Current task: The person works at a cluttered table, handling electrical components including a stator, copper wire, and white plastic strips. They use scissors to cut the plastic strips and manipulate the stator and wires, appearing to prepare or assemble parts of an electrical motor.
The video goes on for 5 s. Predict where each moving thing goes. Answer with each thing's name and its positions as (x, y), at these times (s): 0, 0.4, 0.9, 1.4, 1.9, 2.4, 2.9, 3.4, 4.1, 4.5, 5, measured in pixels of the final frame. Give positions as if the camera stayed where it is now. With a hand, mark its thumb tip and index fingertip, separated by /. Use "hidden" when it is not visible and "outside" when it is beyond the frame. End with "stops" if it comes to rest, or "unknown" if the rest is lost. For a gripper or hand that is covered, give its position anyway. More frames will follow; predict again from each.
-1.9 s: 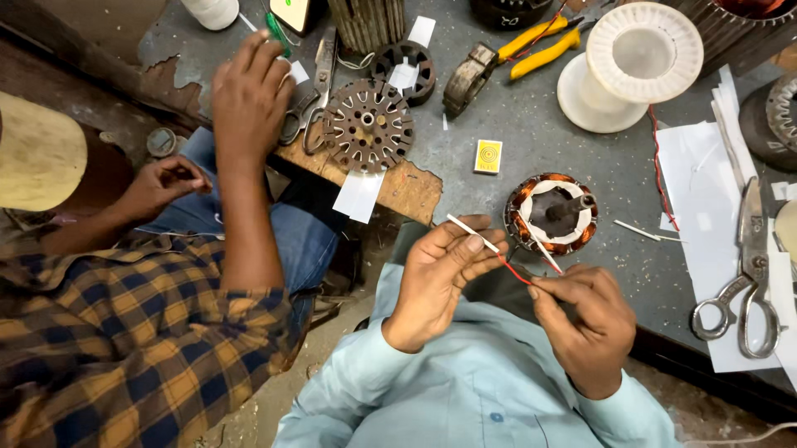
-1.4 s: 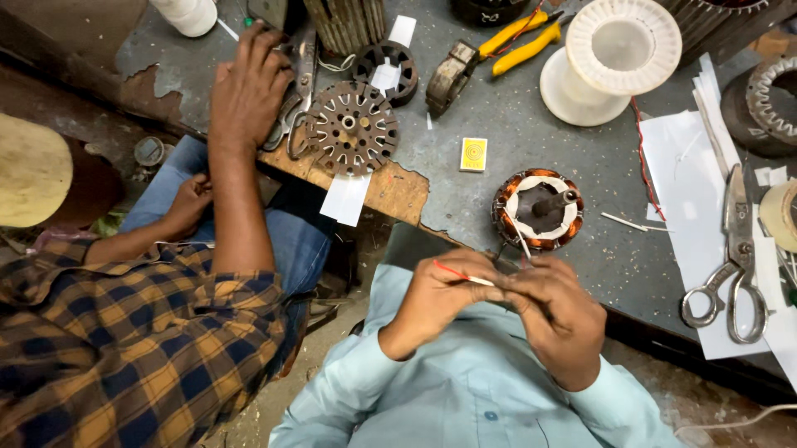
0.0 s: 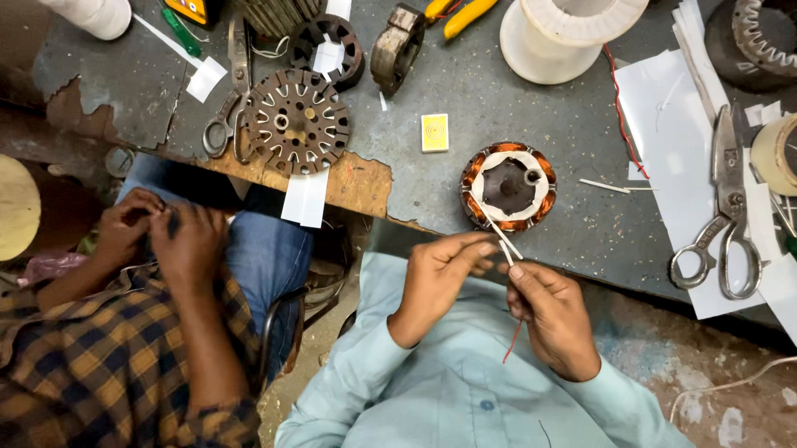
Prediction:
thin white insulating sleeve: (507, 254) (492, 248) stops
thin white insulating sleeve: (604, 185) (604, 185) (529, 263) (496, 274) (466, 284) (411, 221) (404, 228) (459, 272) (483, 306) (501, 262) (500, 259)
left hand: (484, 247)/(491, 236) (431, 251)/(436, 241) (492, 298)/(494, 271) (475, 261)/(474, 249) (462, 271)/(476, 268) (404, 225)/(412, 199) (402, 232)/(403, 209) (437, 286)/(434, 278) (467, 403)/(479, 404) (465, 249)/(467, 242) (483, 239)/(487, 236)
right hand: (519, 273)/(503, 274) (558, 273)/(547, 268) (560, 271)/(558, 265) (486, 306)/(481, 299) (533, 307)/(545, 293) (485, 269)/(494, 260) (494, 267)/(500, 260) (490, 274)/(492, 263) (481, 309)/(472, 318) (497, 282)/(490, 264) (507, 279)/(503, 266)

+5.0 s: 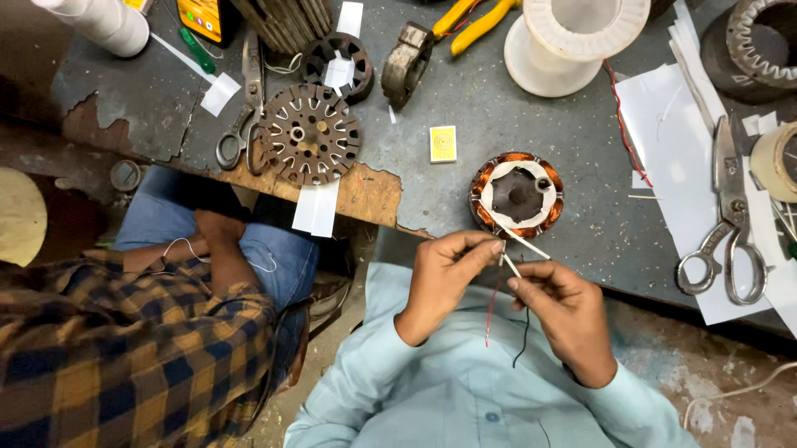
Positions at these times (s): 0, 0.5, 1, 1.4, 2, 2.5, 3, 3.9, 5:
thin white insulating sleeve: (501, 259) (501, 259) (501, 259) (501, 259) (501, 259) (533, 257) (546, 245) (542, 231) hidden
thin white insulating sleeve: (512, 265) (511, 247) (532, 241) (532, 237) (543, 237) (541, 239) (542, 241) (538, 232) hidden
left hand: (495, 246)/(499, 243) (486, 243)/(488, 229) (509, 237)/(518, 226) (502, 235)/(513, 217) (512, 232)/(518, 221) (510, 234)/(515, 225) (514, 240)/(517, 231) (510, 236)/(521, 222) (489, 248)/(524, 231)
right hand: (519, 285)/(514, 272) (521, 268)/(523, 252) (547, 258)/(563, 250) (564, 254)/(569, 242) (553, 266)/(567, 252) (542, 270)/(553, 259) (549, 263)/(570, 238) (559, 247)/(548, 220) (575, 237)/(547, 218)

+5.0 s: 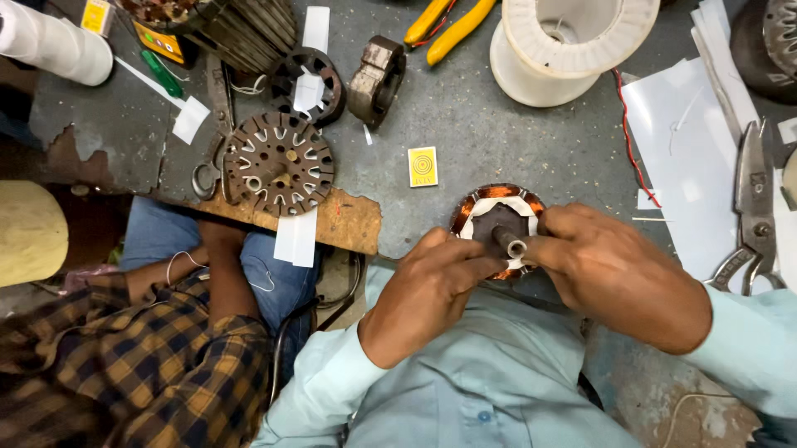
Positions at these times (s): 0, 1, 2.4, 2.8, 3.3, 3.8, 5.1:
copper-wound fan stator with shaft and lead wires: (498, 230) (492, 235) (495, 231) (492, 234) (495, 241) (494, 246) (494, 249)
thin white insulating sleeve: hidden (518, 262) hidden hidden (525, 272) (521, 279) (517, 283)
thin white insulating sleeve: hidden (517, 258) hidden hidden (523, 268) (520, 276) (516, 279)
left hand: (465, 283)/(500, 266) (464, 280)/(492, 264) (486, 315)/(508, 294) (501, 302)/(502, 291) (501, 273)/(500, 261) (489, 298)/(495, 290) (491, 306)/(504, 295)
right hand: (559, 270)/(528, 248) (552, 192)/(555, 191) (540, 275)/(512, 252) (534, 273)/(511, 253) (506, 306)/(507, 299) (511, 321)/(510, 304) (517, 312)/(517, 302)

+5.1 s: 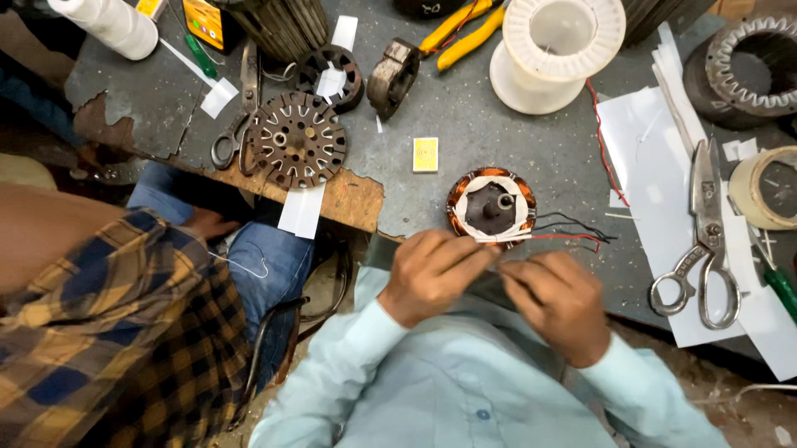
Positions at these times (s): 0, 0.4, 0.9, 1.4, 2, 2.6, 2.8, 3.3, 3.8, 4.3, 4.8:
copper-wound fan stator with shaft and lead wires: (492, 209) (492, 209) (492, 209) (492, 209) (492, 209) (474, 221) (222, 135) (101, 94) outside stops
large steel tailor's scissors: (707, 236) (706, 231) (706, 235) (530, 338) (514, 321) (639, 250) (626, 229) stops
thin brown tape ring: hidden hidden hidden hidden hidden hidden (490, 189) (490, 189) (483, 204) (432, 103) (399, 84)
yellow matchbox: (425, 154) (425, 154) (425, 154) (425, 154) (425, 154) (425, 154) (425, 154) (425, 154) (425, 154) (365, 135) (349, 156)
small dark laminated motor core: (392, 78) (392, 78) (392, 78) (392, 78) (392, 78) (392, 78) (392, 78) (392, 78) (392, 78) (392, 78) (388, 56)
left hand: (478, 263)/(491, 249) (486, 259)/(506, 275) (483, 260)/(494, 260) (472, 262)/(470, 250) (473, 264)/(468, 252) (473, 205)/(476, 175) (201, 133)/(176, 99) (72, 55)/(46, 49) (474, 274)/(487, 243) (413, 146)/(432, 124) (394, 73)/(369, 70)
right hand: (501, 276)/(502, 264) (652, 285)/(681, 278) (695, 296)/(725, 278) (542, 392)/(549, 386) (530, 388)/(535, 379) (609, 236)/(611, 218) (601, 216)/(605, 198) (615, 223)/(623, 208) (561, 232)/(563, 211) (559, 88)/(563, 33) (557, 92)/(553, 48)

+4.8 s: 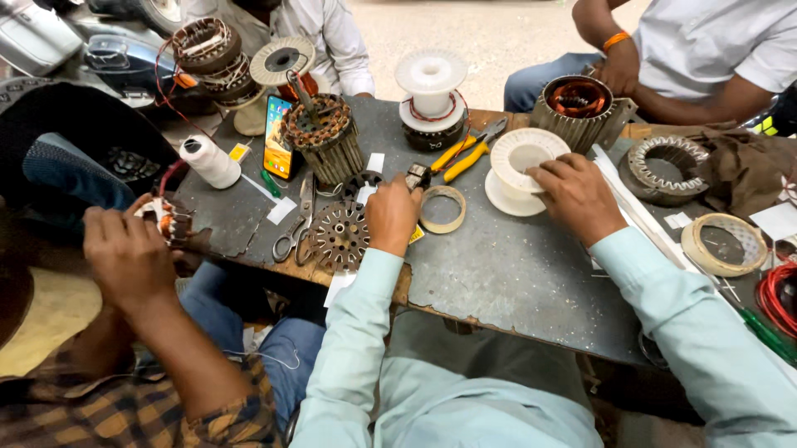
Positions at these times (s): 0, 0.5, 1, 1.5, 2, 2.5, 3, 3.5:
empty white ribbed plastic spool: (526, 172) (516, 174) (518, 175) (518, 270) (513, 195) (502, 180) stops
yellow matchbox: (415, 233) (415, 233) (406, 217) (396, 216) stops
small dark laminated motor core: (416, 178) (402, 161) stops
left hand: (420, 189)/(402, 187) (454, 209)/(448, 201) (437, 240)/(433, 238) (450, 269)/(448, 256) (474, 298)/(472, 286) (484, 280)/(481, 274) (479, 264)/(473, 262) (483, 267)/(476, 267)
right hand: (537, 195)/(528, 168) (523, 202)/(520, 169) (529, 206)/(519, 175) (557, 312)/(526, 275) (526, 225)/(518, 193) (556, 149)/(575, 100) (606, 91)/(591, 76) (560, 75)/(563, 58)

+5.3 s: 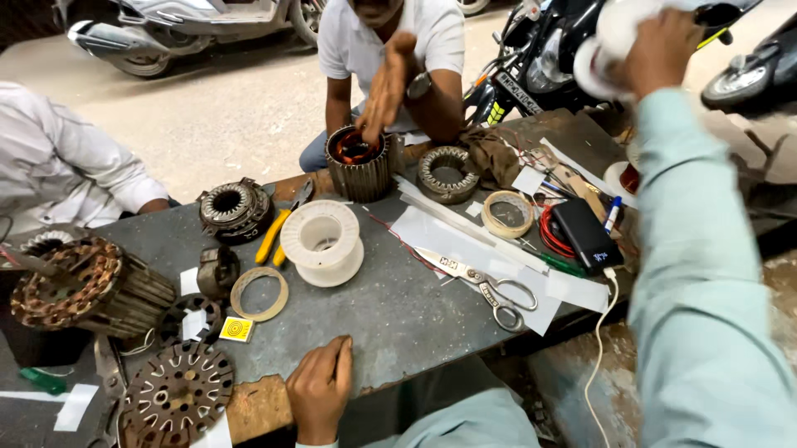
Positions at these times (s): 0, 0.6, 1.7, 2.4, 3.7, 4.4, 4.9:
thin brown tape ring: (259, 294) (259, 294) (259, 294) (259, 294) (259, 294) (256, 286) (272, 232)
empty white ribbed plastic spool: (323, 243) (323, 243) (391, 343) (368, 359) (389, 344) (364, 349) (374, 342)
white plastic spool with red wire: (616, 50) hidden hidden hidden hidden hidden (588, 145)
steel stator core with white slot liners: (448, 174) (448, 174) (424, 304) (397, 332) (393, 340) (335, 357) (335, 357)
left hand: (345, 342)/(342, 339) (348, 313)/(337, 302) (377, 397)/(348, 361) (353, 394)/(333, 368) (405, 402)/(385, 363) (272, 297)/(267, 290) (284, 246)/(283, 245)
right hand: (613, 56)/(639, 27) (522, 153)/(524, 141) (464, 300)/(423, 274) (427, 337)/(397, 338) (431, 331)/(423, 304) (398, 345)/(386, 322) (404, 345)/(399, 341)

